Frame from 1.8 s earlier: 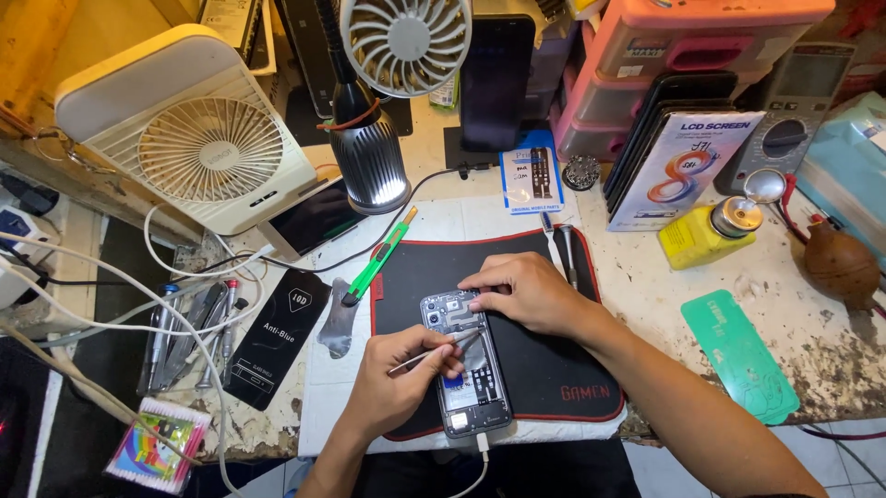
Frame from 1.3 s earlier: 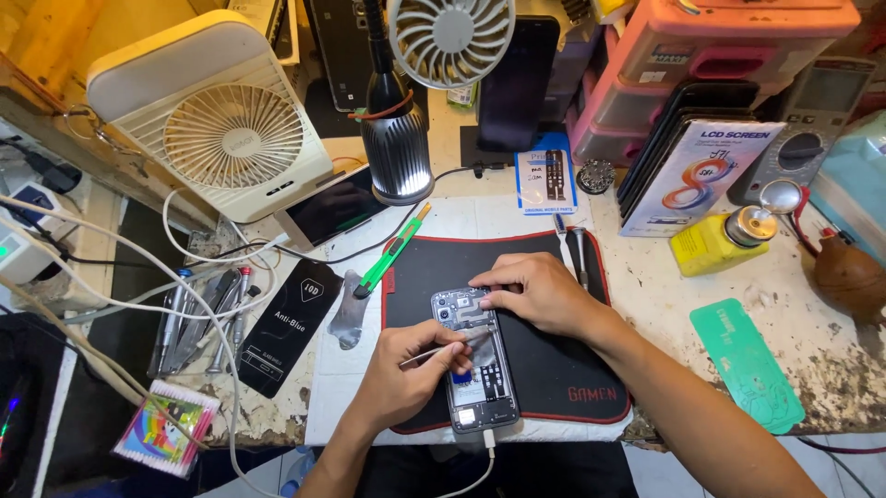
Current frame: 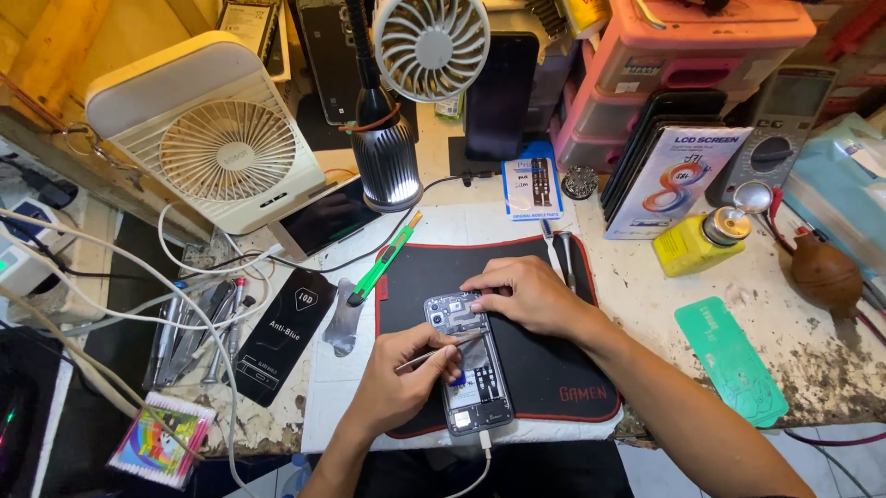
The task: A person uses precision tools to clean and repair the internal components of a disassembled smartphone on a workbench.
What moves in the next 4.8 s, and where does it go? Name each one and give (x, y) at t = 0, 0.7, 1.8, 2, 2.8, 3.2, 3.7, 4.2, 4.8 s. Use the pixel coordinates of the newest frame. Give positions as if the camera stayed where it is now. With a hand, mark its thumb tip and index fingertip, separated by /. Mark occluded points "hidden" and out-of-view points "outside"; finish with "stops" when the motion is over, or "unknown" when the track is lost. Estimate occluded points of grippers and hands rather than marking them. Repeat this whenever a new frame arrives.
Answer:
metal tweezers: (436, 353) (432, 376) (437, 391) (439, 388) (444, 401) (447, 407) (449, 406) (448, 404) (440, 389)
left hand: (451, 349)/(458, 359) (459, 371)/(456, 385) (459, 392)/(456, 404) (463, 387)/(449, 403) (472, 401)/(444, 415) (477, 414)/(458, 422) (478, 412)/(463, 418) (483, 406)/(452, 421) (465, 384)/(448, 407)
right hand: (473, 305)/(462, 288) (473, 307)/(462, 290) (473, 332)/(466, 298) stops

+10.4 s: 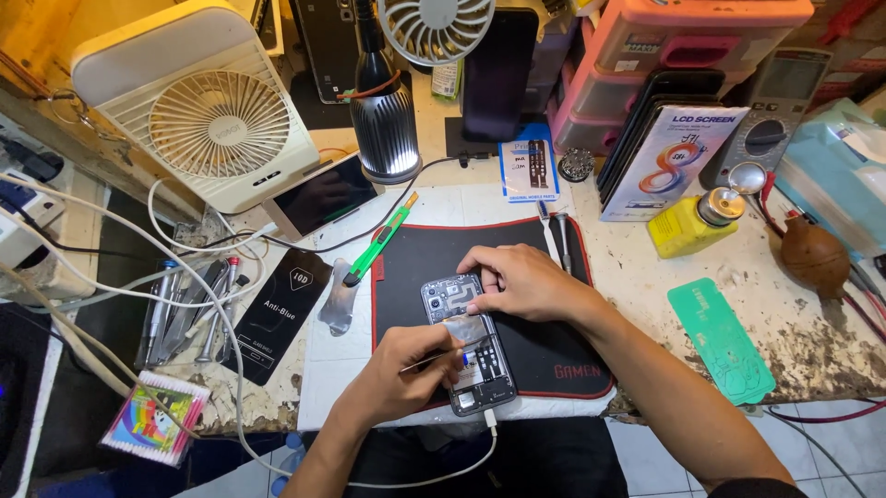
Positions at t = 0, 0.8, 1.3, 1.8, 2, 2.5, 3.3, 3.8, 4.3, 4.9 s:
left hand: (454, 354)/(447, 371) (460, 355)/(434, 374) (459, 356)/(439, 375) (458, 358)/(436, 376) (454, 357)/(444, 373) (462, 365)/(427, 374) (467, 366)/(432, 375) (462, 363)/(425, 370) stops

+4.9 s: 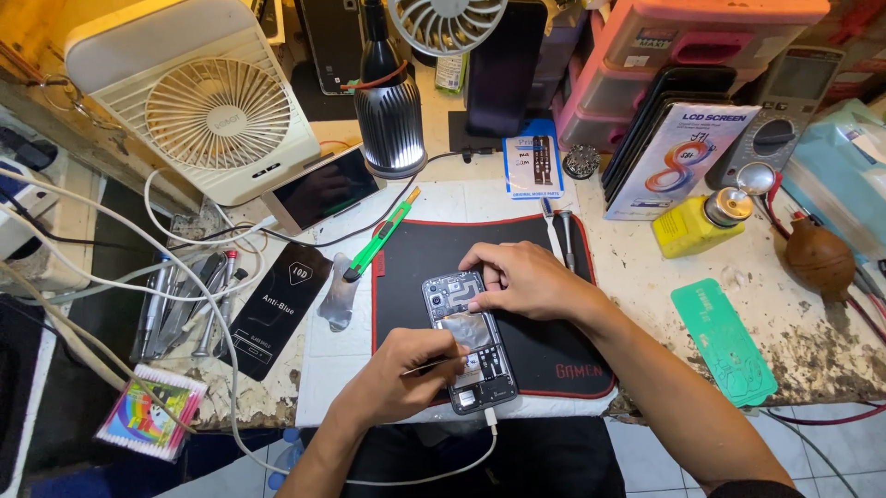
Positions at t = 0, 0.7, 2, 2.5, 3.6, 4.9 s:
metal tweezers: (436, 365) (435, 364) (412, 347) (377, 318) (433, 354) (435, 350)
white toothbrush: (554, 237) (554, 237) (554, 237) (554, 237) (544, 295) (537, 289)
left hand: (468, 361)/(426, 369) (459, 359)/(438, 373) (426, 344)/(433, 340) (388, 310)/(393, 291) (446, 361)/(451, 353) (449, 345)/(451, 345)
right hand: (471, 308)/(464, 276) (471, 307)/(464, 275) (505, 325)/(525, 328) (639, 329)/(627, 300) (557, 306)/(507, 299) (557, 294)/(503, 296)

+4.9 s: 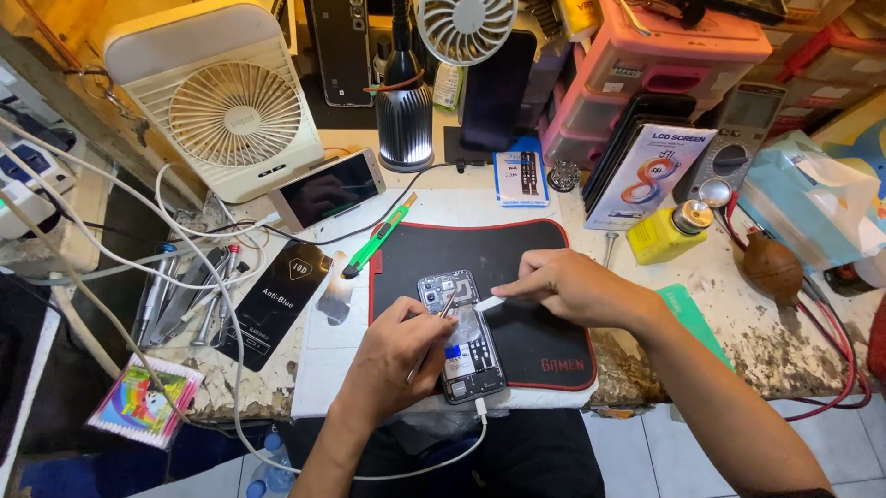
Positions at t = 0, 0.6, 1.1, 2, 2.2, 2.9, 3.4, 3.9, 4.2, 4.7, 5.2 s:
metal tweezers: (431, 339) (431, 334) (431, 335) (432, 334) (432, 334) (430, 336) (443, 401) (445, 400) stops
white toothbrush: (523, 290) (542, 334) (540, 337) (533, 332) (538, 331) (553, 314) (523, 297) stops
left hand: (444, 335)/(446, 334) (440, 336)/(451, 328) (439, 336)/(453, 338) (439, 336)/(453, 338) (438, 336)/(453, 340) (447, 340)/(441, 340) (474, 401)/(466, 405) (471, 403)/(456, 409) (474, 400)/(458, 409) (472, 393)/(459, 400) (473, 395)/(444, 405)
right hand: (541, 294)/(492, 296) (550, 343)/(507, 351) (548, 346)/(518, 362) (540, 347)/(512, 367) (549, 335)/(521, 352) (557, 327)/(521, 338) (484, 340)/(502, 297) stops

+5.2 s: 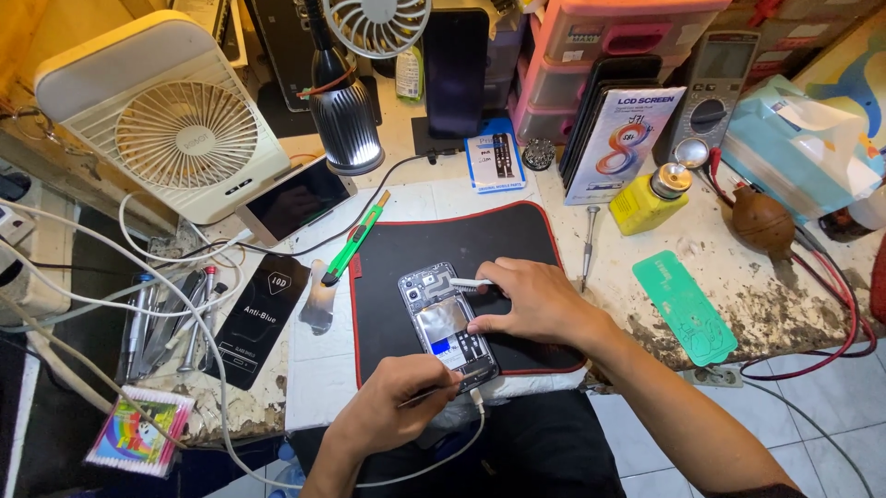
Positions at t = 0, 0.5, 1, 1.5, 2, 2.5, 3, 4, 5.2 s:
metal tweezers: (433, 391) (434, 390) (435, 384) (434, 384) (435, 386) (407, 376) (409, 320) (423, 323) (421, 329)
white toothbrush: (497, 284) (498, 283) (496, 282) (496, 283) (495, 284) (503, 283) (490, 266) (483, 256) (481, 258)
left hand: (459, 388)/(431, 402) (458, 390)/(439, 400) (455, 385)/(443, 392) (455, 384)/(445, 390) (454, 387)/(441, 397) (430, 370)/(437, 365) (430, 318)/(425, 333) (433, 321)/(419, 336) (434, 327)/(410, 341)
right hand: (470, 331)/(486, 292) (469, 331)/(486, 292) (470, 330)/(486, 291) (469, 330)/(482, 286) (467, 330)/(481, 285) (492, 289)/(489, 292) (474, 273)/(476, 273) (448, 284)/(490, 267) (450, 285)/(486, 272)

